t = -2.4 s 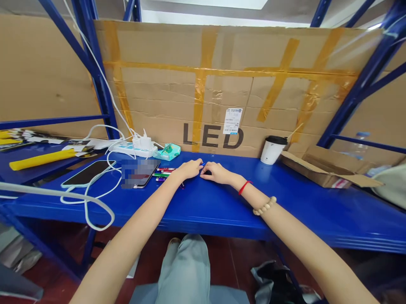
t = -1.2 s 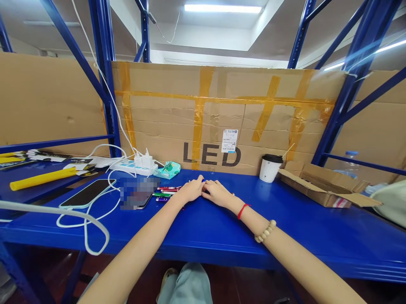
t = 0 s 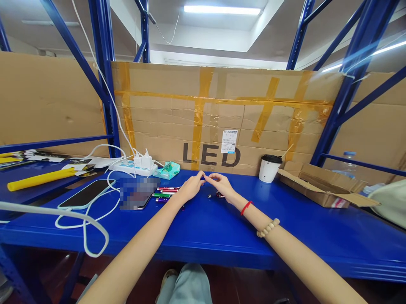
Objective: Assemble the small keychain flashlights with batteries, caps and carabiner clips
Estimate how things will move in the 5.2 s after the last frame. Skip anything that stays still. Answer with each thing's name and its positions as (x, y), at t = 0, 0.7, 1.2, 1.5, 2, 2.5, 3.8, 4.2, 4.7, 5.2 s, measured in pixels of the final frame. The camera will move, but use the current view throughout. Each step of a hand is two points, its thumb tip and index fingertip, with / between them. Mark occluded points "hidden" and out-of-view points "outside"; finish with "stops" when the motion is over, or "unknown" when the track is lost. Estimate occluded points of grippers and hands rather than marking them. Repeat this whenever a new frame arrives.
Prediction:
blue keychain flashlight body: (203, 177) (203, 176) (183, 166) (184, 171) (185, 172) (187, 173) (197, 179) (189, 172) (191, 175) (192, 180)
left hand: (204, 180)/(207, 179) (202, 179)/(203, 177) (183, 166)/(183, 167) (189, 180)/(184, 174) (185, 187)/(184, 177) (193, 185)/(190, 176) (204, 184)/(201, 185) (198, 176)/(194, 179) (190, 178)/(190, 176) (189, 185)/(193, 182)
right hand: (205, 177)/(206, 179) (206, 179)/(208, 178) (199, 195)/(197, 189) (199, 193)/(197, 189) (199, 191)/(197, 189) (202, 188)/(197, 182) (202, 179)/(198, 177) (204, 176)/(200, 174) (217, 173)/(214, 171) (222, 169)/(218, 167)

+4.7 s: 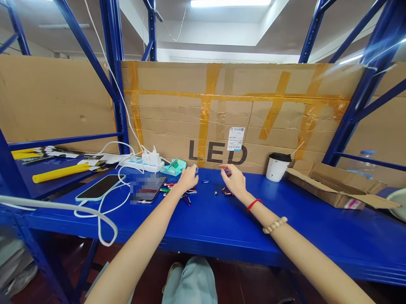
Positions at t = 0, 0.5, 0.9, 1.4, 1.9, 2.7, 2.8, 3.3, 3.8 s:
blue keychain flashlight body: (196, 171) (197, 177) (192, 170) (194, 168) (195, 170) (203, 177) (204, 178) (206, 180) (188, 163)
left hand: (195, 175)/(195, 173) (194, 182)/(199, 179) (195, 180)/(193, 173) (207, 174)/(199, 170) (208, 176)/(201, 172) (208, 180)/(204, 181) (208, 182)/(207, 182) (210, 183)/(212, 185) (194, 166)/(190, 168)
right hand: (223, 170)/(219, 168) (227, 166)/(224, 165) (229, 167)/(225, 165) (209, 176)/(206, 174) (209, 177)/(207, 176) (210, 172)/(208, 174) (208, 174)/(207, 177) stops

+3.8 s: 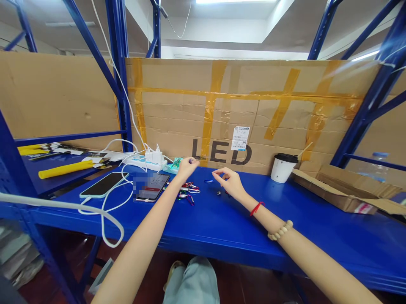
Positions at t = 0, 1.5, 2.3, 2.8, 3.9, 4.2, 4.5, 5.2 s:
blue keychain flashlight body: (192, 161) (181, 158) (203, 171) (206, 179) (202, 174) (204, 178) (204, 179) (212, 180)
left hand: (198, 164)/(195, 167) (186, 158)/(184, 162) (208, 174)/(203, 175) (216, 183)/(205, 182) (202, 176)/(201, 178) (205, 180)/(204, 182) (205, 183)/(205, 183) (215, 183)/(219, 177)
right hand: (213, 174)/(212, 175) (187, 187)/(185, 183) (211, 190)/(211, 189) (217, 189)/(216, 187) (218, 184)/(215, 183) (217, 184)/(215, 179) (217, 180)/(217, 174) (214, 175)/(212, 175)

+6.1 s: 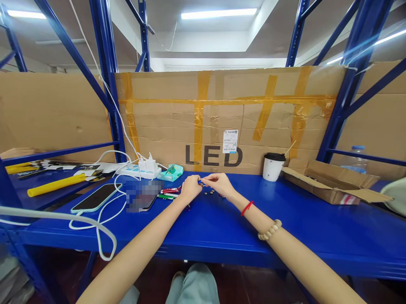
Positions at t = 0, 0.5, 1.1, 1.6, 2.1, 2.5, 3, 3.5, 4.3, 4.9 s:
blue keychain flashlight body: (200, 182) (208, 178) (209, 177) (207, 175) (208, 179) (208, 181) (201, 175) (197, 174) (196, 175) (199, 178)
left hand: (200, 185)/(202, 186) (209, 179)/(213, 181) (210, 178)/(214, 176) (209, 176)/(212, 176) (211, 181)/(214, 178) (211, 182)/(214, 176) (205, 175)/(207, 174) (199, 174)/(200, 174) (198, 173)/(199, 179) (206, 179)/(203, 180)
right hand: (203, 180)/(202, 182) (210, 178)/(211, 179) (210, 177)/(213, 181) (212, 176)/(213, 174) (212, 179)/(213, 180) (210, 180)/(213, 185) (216, 171)/(216, 176) (205, 188)/(202, 185) (208, 190)/(210, 193) (204, 186)/(205, 185)

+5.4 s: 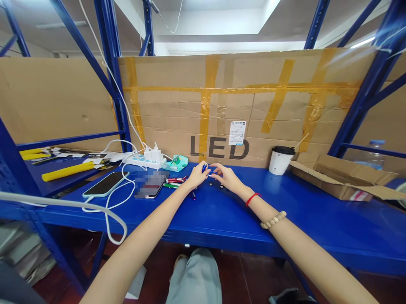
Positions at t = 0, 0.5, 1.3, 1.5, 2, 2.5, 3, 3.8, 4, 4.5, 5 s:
small blue flashlight cap: hidden hidden hidden hidden (210, 174) (213, 165) (211, 166) (209, 169) stops
right hand: (210, 175)/(209, 168) (209, 181)/(210, 184) (208, 181)/(214, 187) (208, 181)/(214, 187) (210, 177)/(209, 181) (215, 166)/(212, 169) (213, 167)/(210, 171) (212, 173)/(206, 172) (212, 173)/(206, 170) stops

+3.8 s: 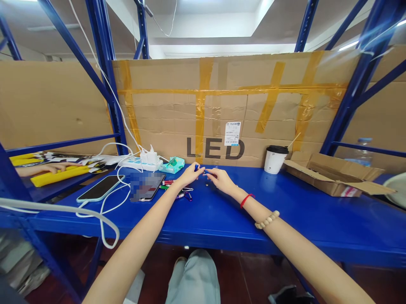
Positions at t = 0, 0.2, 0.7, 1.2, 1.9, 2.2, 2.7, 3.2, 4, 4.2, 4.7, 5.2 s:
left hand: (205, 168)/(199, 170) (205, 169)/(199, 169) (206, 170)/(200, 169) (206, 171)/(201, 170) (207, 173)/(204, 174) (205, 176)/(204, 176) (207, 174)/(204, 173) (209, 174)/(203, 171) (210, 168)/(205, 169) (213, 170)/(205, 171) (211, 169)/(202, 168) (212, 172)/(205, 171)
right hand: (208, 174)/(202, 173) (208, 174)/(202, 171) (208, 173)/(203, 169) (209, 172)/(203, 168) (206, 178)/(203, 177) (206, 181)/(209, 185) (207, 176)/(209, 180) (209, 172)/(208, 178) (210, 168)/(206, 173) (209, 167)/(207, 174) (208, 178)/(210, 183) (209, 169)/(207, 171)

